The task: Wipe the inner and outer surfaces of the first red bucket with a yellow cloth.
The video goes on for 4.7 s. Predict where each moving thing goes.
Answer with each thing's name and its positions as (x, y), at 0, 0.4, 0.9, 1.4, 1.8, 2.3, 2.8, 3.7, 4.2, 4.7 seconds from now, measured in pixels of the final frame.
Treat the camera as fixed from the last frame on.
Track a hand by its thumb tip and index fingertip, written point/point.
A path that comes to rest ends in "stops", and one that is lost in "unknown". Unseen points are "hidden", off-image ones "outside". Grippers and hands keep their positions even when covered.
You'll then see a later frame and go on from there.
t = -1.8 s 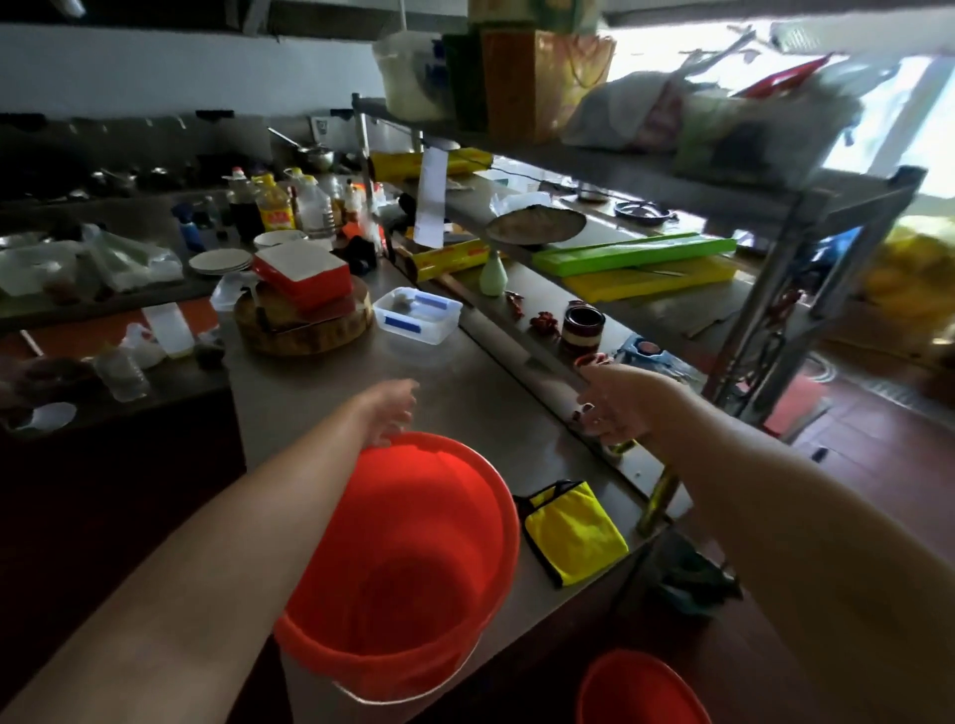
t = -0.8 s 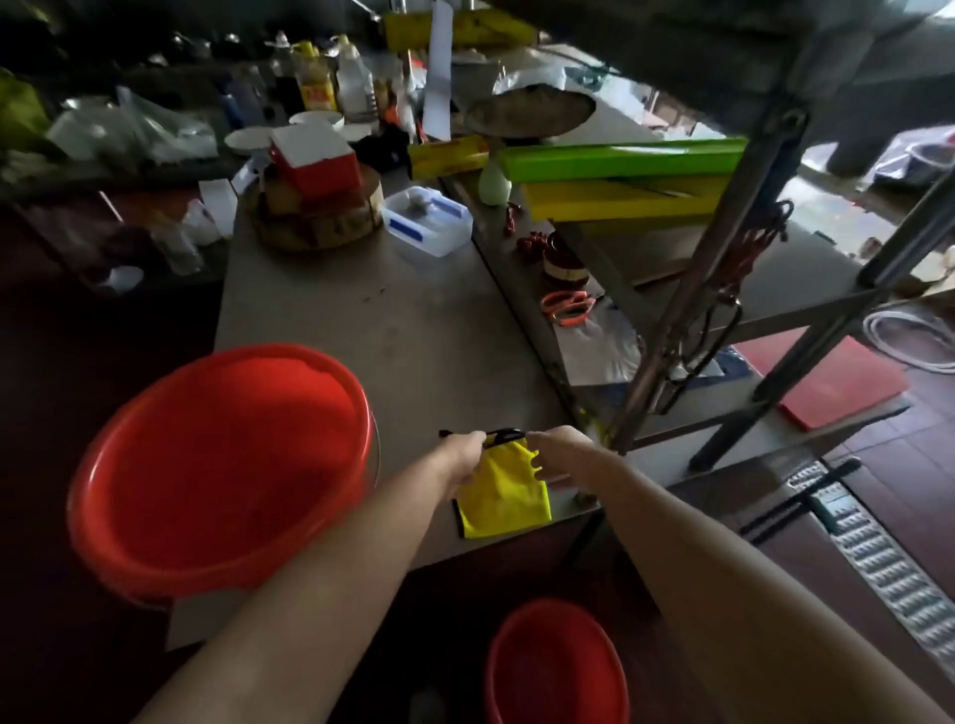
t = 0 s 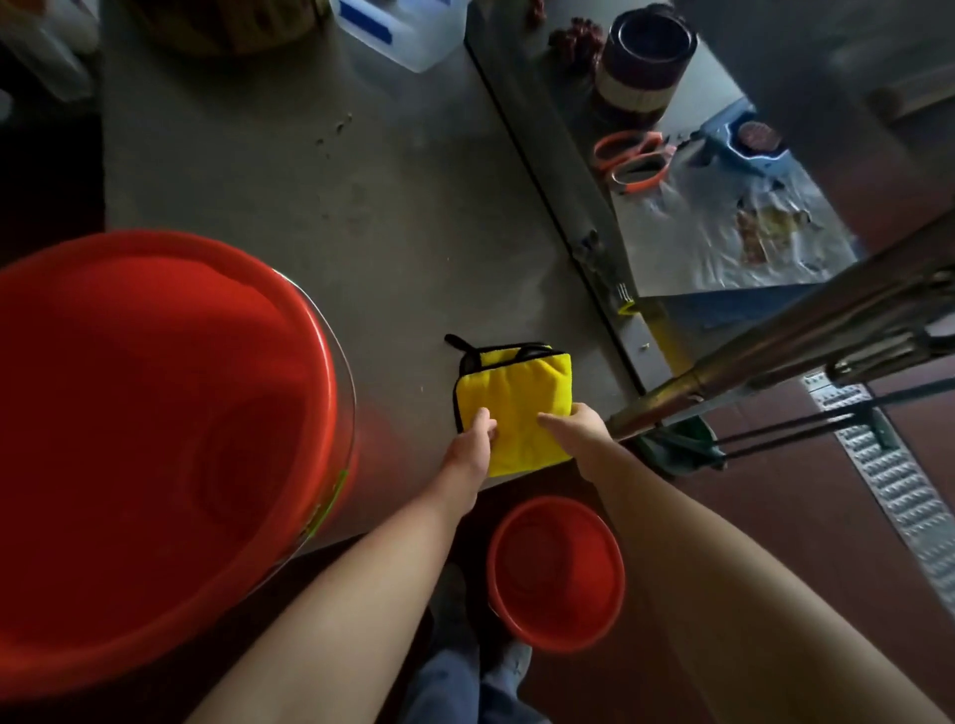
yellow cloth with black trim: (513, 409) (528, 403) (545, 409) (316, 387) hidden outside outside hidden outside (247, 374)
left hand: (486, 415)/(500, 428) (488, 398)/(498, 388) (506, 366)/(484, 366) unknown
right hand: (536, 418)/(551, 419) (550, 402)/(539, 362) (598, 370)/(589, 327) unknown

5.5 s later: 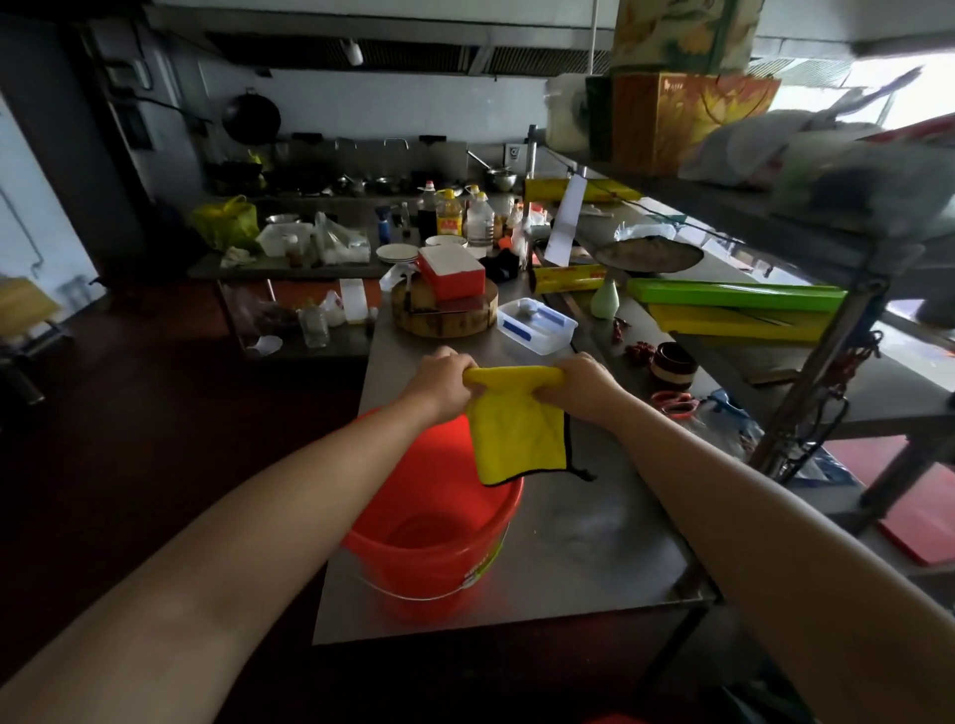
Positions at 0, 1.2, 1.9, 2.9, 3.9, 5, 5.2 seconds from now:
red plastic bucket: (430, 515) (423, 499) (421, 501) (433, 498) (424, 494) (429, 483) (428, 486)
yellow cloth with black trim: (519, 424) (428, 569) (443, 569) (505, 528) (480, 542) (478, 530) (471, 544)
left hand: (482, 389)/(475, 383) (367, 563)/(383, 531) (350, 552)/(371, 533) (360, 545)/(384, 530) (418, 574)/(420, 552) (403, 558)/(406, 524) (402, 556)/(409, 532)
right hand: (536, 393)/(549, 387) (387, 575)/(405, 526) (407, 595)/(420, 544) (475, 581)/(462, 536) (427, 588)/(439, 540) (429, 573)/(442, 535) (422, 582)/(435, 539)

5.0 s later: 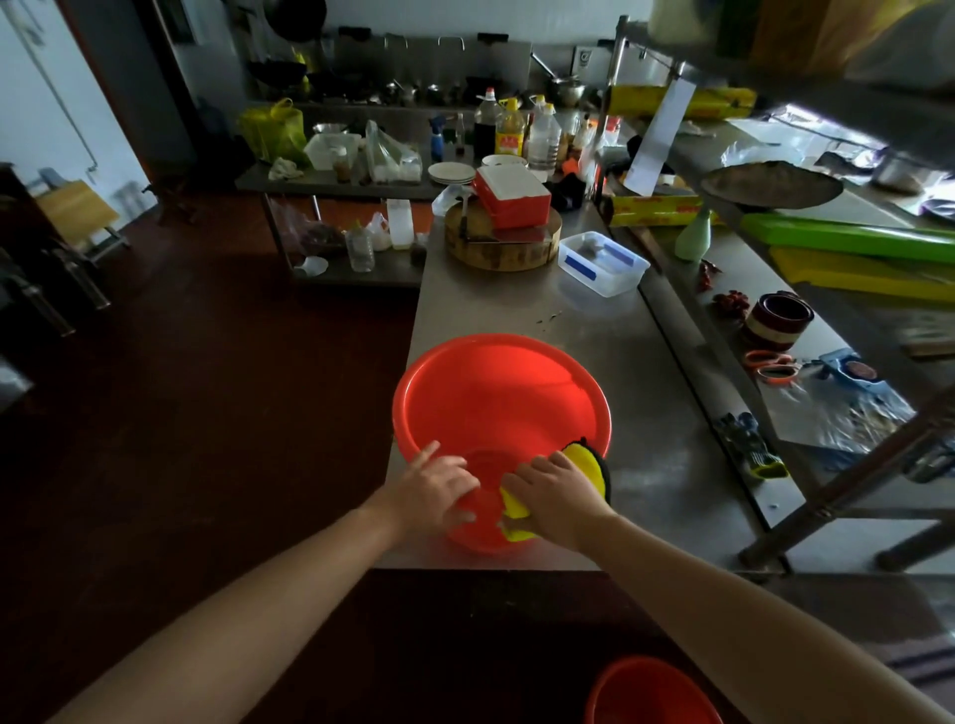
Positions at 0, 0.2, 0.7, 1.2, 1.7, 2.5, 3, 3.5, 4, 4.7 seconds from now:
red plastic bucket: (501, 433) (500, 436) (509, 440) (503, 442) (503, 438) (510, 437) (523, 457) (528, 494) (539, 504) (531, 502)
yellow cloth with black trim: (554, 488) (545, 502) (544, 507) (547, 504) (559, 493) (582, 474) (590, 534) (585, 607) (587, 612) (567, 612)
left hand: (474, 509)/(475, 473) (473, 507)/(479, 482) (476, 513)/(483, 484) (480, 516)/(486, 488) (482, 515)/(485, 484) (479, 505)/(467, 470) (481, 559)/(484, 533) (483, 646)/(482, 617) (496, 655)/(474, 608) (475, 654)/(470, 609)
right hand: (500, 526)/(512, 488) (493, 535)/(506, 491) (488, 542)/(502, 493) (492, 543)/(506, 494) (511, 538)/(517, 489) (544, 523)/(544, 481) (545, 590)/(546, 534) (526, 621)/(526, 594) (569, 680)/(535, 605) (509, 607)/(539, 596)

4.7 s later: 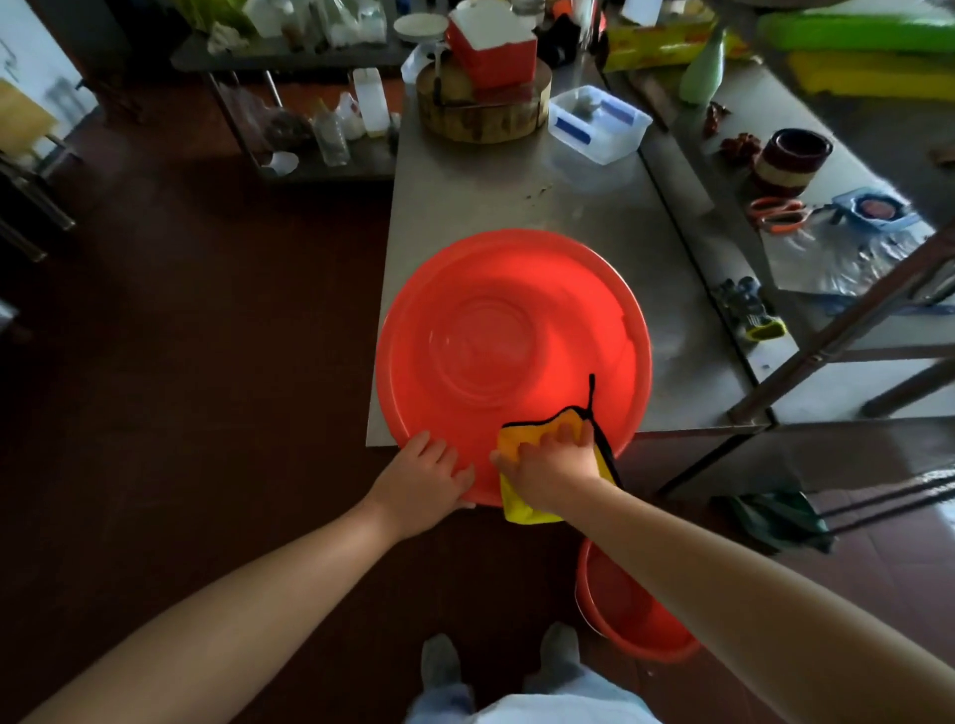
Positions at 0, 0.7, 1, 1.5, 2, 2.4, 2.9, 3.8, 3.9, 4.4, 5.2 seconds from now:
red plastic bucket: (513, 366) (520, 377) (526, 383) (528, 373) (525, 375) (528, 380) (510, 364) (534, 378) stops
yellow cloth with black trim: (552, 464) (539, 455) (524, 433) (520, 422) (513, 429) (554, 397) (526, 413) (567, 405) (538, 433) (584, 414) (541, 463)
left hand: (464, 503)/(457, 467) (474, 504)/(466, 473) (473, 510)/(469, 476) (477, 501)/(471, 472) (471, 508)/(467, 471) (466, 500)/(467, 470) (478, 500)/(469, 465) (486, 503)/(476, 470) (486, 503)/(476, 472) (489, 508)/(478, 478) (475, 504)/(467, 474)
right hand: (494, 462)/(526, 453) (488, 466)/(501, 443) (481, 443)/(490, 423) (476, 433)/(487, 413) (465, 435)/(474, 415) (524, 420)/(530, 396) (495, 428)/(499, 416) (532, 450)/(531, 420) (504, 458)/(504, 433) (542, 454)/(544, 432) (510, 484)/(506, 456)

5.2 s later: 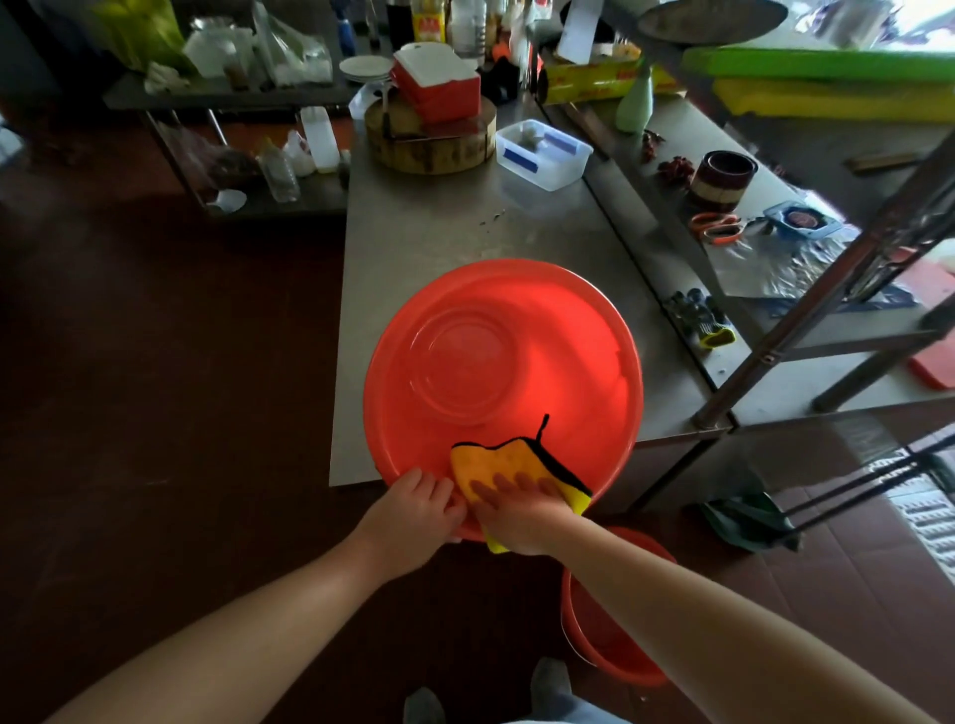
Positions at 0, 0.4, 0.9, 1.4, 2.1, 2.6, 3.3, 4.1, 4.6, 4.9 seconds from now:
red plastic bucket: (503, 399) (497, 390) (484, 383) (499, 377) (481, 385) (498, 388) (487, 380) (463, 367) (489, 373) (495, 384)
yellow cloth with black trim: (516, 487) (528, 467) (502, 456) (493, 425) (513, 474) (496, 436) (508, 465) (507, 443) (500, 441) (511, 408)
left hand: (451, 538)/(440, 506) (444, 524)/(434, 497) (448, 519)/(434, 488) (457, 514)/(448, 483) (443, 524)/(430, 496) (449, 523)/(440, 490) (428, 520)/(421, 492) (418, 501)/(421, 460) (449, 495)/(451, 466) (441, 514)/(447, 482)
right hand: (486, 512)/(480, 483) (488, 514)/(483, 483) (462, 473)/(462, 450) (456, 448)/(461, 428) (472, 499)/(470, 469) (461, 458)/(462, 435) (466, 504)/(463, 475) (504, 508)/(472, 456) (458, 456)/(460, 438) (486, 434)/(484, 412)

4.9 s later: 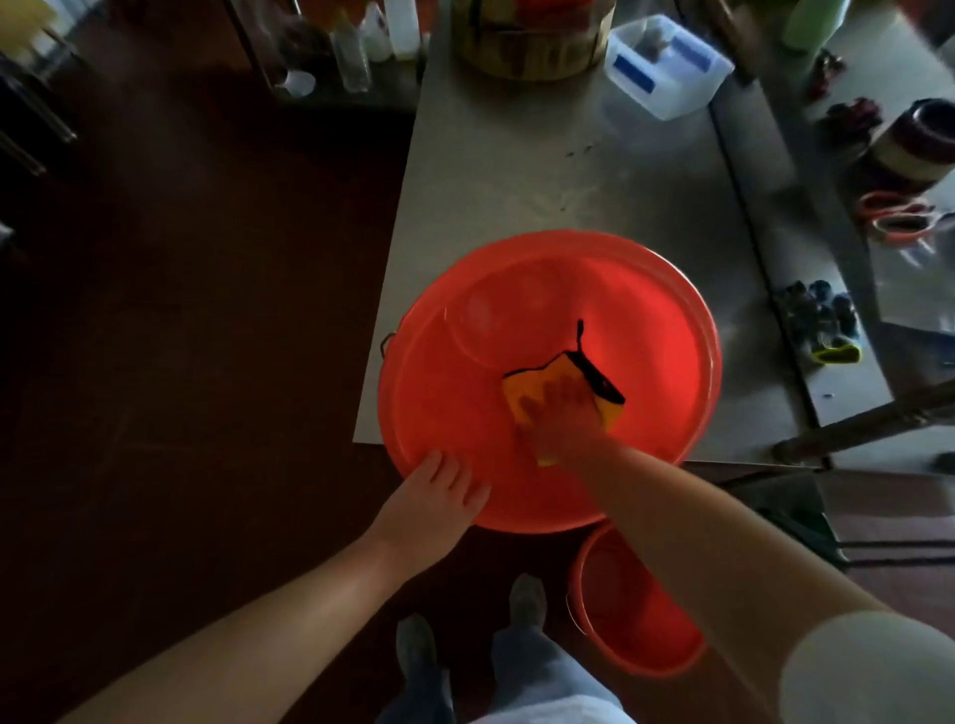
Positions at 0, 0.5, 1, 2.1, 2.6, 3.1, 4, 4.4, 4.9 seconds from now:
red plastic bucket: (548, 379) (571, 377) (550, 360) (557, 390) (560, 390) (558, 373) (541, 348) (546, 354) (547, 342)
yellow cloth with black trim: (561, 402) (526, 408) (581, 377) (615, 426) (553, 483) (536, 415) (558, 456) (542, 409) (541, 392)
left hand: (460, 516)/(472, 481) (474, 508)/(484, 479) (489, 508)/(498, 469) (471, 519)/(478, 482) (467, 515)/(475, 476) (463, 500)/(472, 471) (472, 500)/(477, 461) (474, 499)/(483, 458) (478, 493)/(488, 452)
right hand: (526, 427)/(528, 397) (481, 424)/(486, 399) (546, 422)/(553, 398) (574, 478)/(577, 439) (520, 510)/(517, 476) (497, 435)/(505, 406) (514, 477)/(517, 448) (506, 437)/(504, 409) (501, 424)/(506, 398)

